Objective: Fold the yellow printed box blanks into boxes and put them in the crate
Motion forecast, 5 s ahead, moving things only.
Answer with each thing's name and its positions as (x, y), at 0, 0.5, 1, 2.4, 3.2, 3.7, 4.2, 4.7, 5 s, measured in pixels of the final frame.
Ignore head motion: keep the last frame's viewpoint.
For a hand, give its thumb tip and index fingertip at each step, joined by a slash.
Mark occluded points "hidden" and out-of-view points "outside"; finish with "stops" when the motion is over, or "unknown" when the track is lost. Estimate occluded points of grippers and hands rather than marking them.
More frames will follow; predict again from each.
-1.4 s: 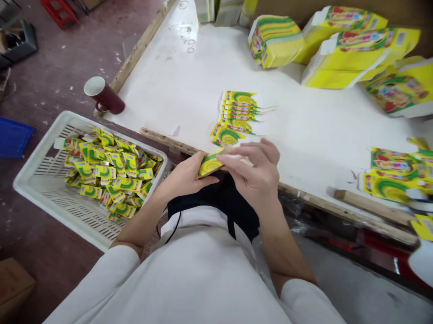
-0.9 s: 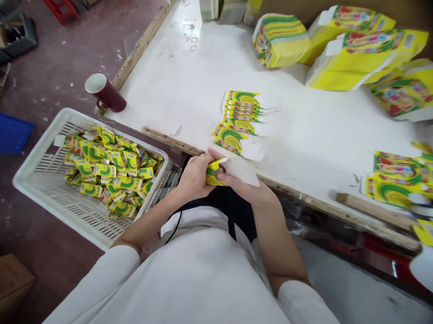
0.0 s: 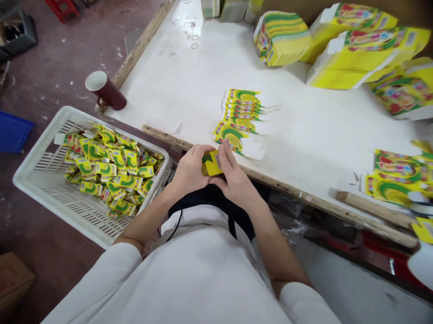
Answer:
yellow printed box blank: (231, 138) (231, 138) (228, 137) (203, 153) (211, 158) (218, 171) (214, 162) (214, 168) (213, 166)
left hand: (218, 173)/(215, 152) (214, 175)/(219, 150) (139, 150)/(120, 135) (220, 169)/(214, 146) (221, 178)/(216, 143) (219, 179)/(228, 156) (223, 177)/(212, 150) (221, 180)/(220, 151) (211, 176)/(217, 148)
right hand: (211, 177)/(215, 145) (213, 176)/(207, 166) (236, 151)/(240, 145) (211, 174)/(224, 159) (222, 168)/(210, 167) (220, 161)/(223, 144) (213, 177)/(206, 171) (219, 177)/(212, 173) (210, 176)/(206, 169)

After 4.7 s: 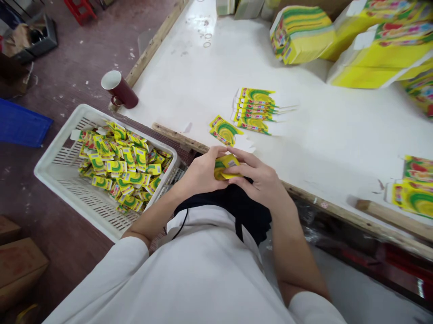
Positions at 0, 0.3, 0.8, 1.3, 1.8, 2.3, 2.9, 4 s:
yellow printed box blank: (226, 167) (223, 165) (209, 160) hidden hidden hidden hidden hidden
yellow printed box blank: (225, 131) (225, 131) (225, 131) (222, 134) (213, 150) (215, 161) stops
left hand: (230, 180)/(230, 150) (220, 176)/(227, 148) (211, 171)/(211, 143) (172, 154)/(164, 140) (221, 156)/(226, 145) (216, 176)/(216, 157) (216, 174)/(220, 155) (221, 173)/(226, 157)
right hand: (229, 178)/(221, 173) (218, 176)/(215, 169) (210, 165)/(212, 138) (228, 146)/(228, 139) (224, 161)/(228, 152) (227, 164)/(223, 166) (224, 170)/(223, 171) (218, 171)/(215, 148)

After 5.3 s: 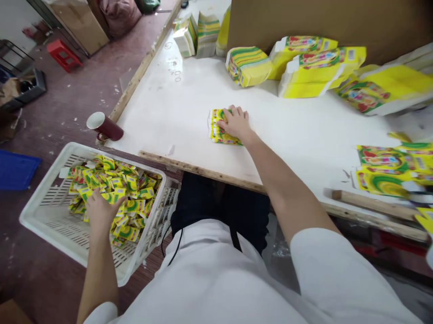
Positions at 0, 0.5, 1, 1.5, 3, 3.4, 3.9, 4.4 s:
yellow printed box blank: (222, 115) (222, 154) (217, 160) (204, 186) (207, 188) (147, 171) hidden hidden
yellow printed box blank: hidden hidden hidden (222, 155) (222, 155) (222, 155) (208, 166) (202, 191)
left hand: (125, 194)/(101, 187) (176, 178)/(172, 168) (214, 178)/(219, 155) (211, 201)/(212, 178) (208, 197)/(209, 172) (159, 180)/(149, 162) (214, 183)/(219, 165) (212, 206)/(210, 183)
right hand: (217, 121)/(223, 108) (229, 161)/(228, 148) (222, 171)/(227, 156) (211, 189)/(203, 194) (208, 200)/(199, 194) (226, 164)/(229, 147) (221, 183)/(223, 171) (211, 191)/(203, 192)

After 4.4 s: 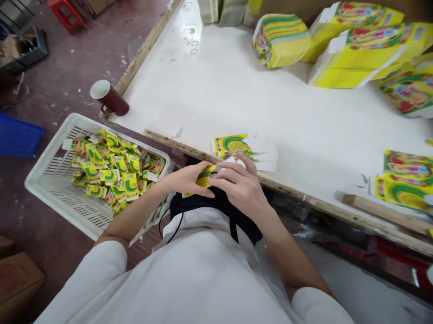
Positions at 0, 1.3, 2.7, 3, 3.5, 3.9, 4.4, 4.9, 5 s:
yellow printed box blank: (206, 177) (215, 180) hidden hidden hidden hidden hidden hidden hidden
yellow printed box blank: (231, 144) (231, 144) (232, 145) (211, 156) (206, 175) (207, 174) (211, 176) (207, 172) (207, 172)
left hand: (214, 194)/(215, 171) (215, 188)/(220, 170) (166, 164)/(155, 144) (226, 184)/(236, 157) (212, 190)/(217, 168) (207, 185)/(204, 168) (211, 184)/(212, 164) (210, 183)/(208, 161) (209, 182)/(204, 158)

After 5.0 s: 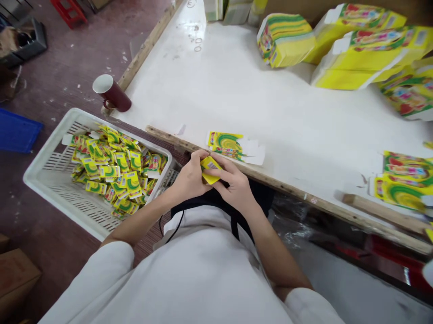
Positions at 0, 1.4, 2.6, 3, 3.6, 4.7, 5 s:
yellow printed box blank: (211, 169) (172, 163) hidden hidden hidden hidden hidden
yellow printed box blank: (226, 142) (226, 142) (211, 179) (204, 174) (211, 180) (198, 171) (149, 159)
left hand: (212, 179)/(208, 155) (177, 172)/(173, 153) (219, 194)/(221, 170) (209, 184)/(206, 165) (215, 188)/(215, 171) (197, 181)/(199, 157) (160, 163)/(142, 143)
right hand: (211, 178)/(200, 170) (224, 163)/(226, 145) (215, 181)/(208, 185) (219, 181)/(236, 149) (214, 179)/(212, 152) (212, 178)/(211, 157) (239, 159)/(238, 152)

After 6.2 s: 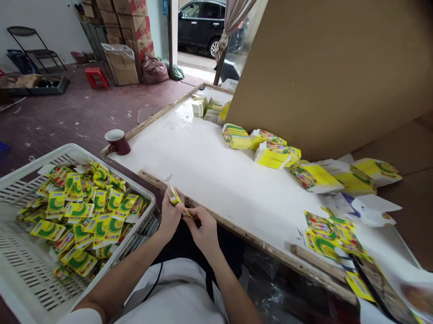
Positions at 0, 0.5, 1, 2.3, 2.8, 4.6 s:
yellow printed box blank: (176, 198) (189, 217) (194, 217) (184, 209) (137, 198) hidden
bundle of flat box blanks: (200, 106) (200, 106) (200, 106) (200, 106) (200, 106) (204, 134)
left hand: (184, 203)/(180, 198) (192, 228)/(194, 207) (194, 226)/(197, 200) (181, 219)/(185, 194) (141, 206)/(138, 193) (188, 140)/(188, 131)
right hand: (185, 216)/(183, 214) (197, 218)/(192, 206) (213, 209)/(194, 198) (179, 219)/(173, 210) (177, 200)/(177, 185) unknown

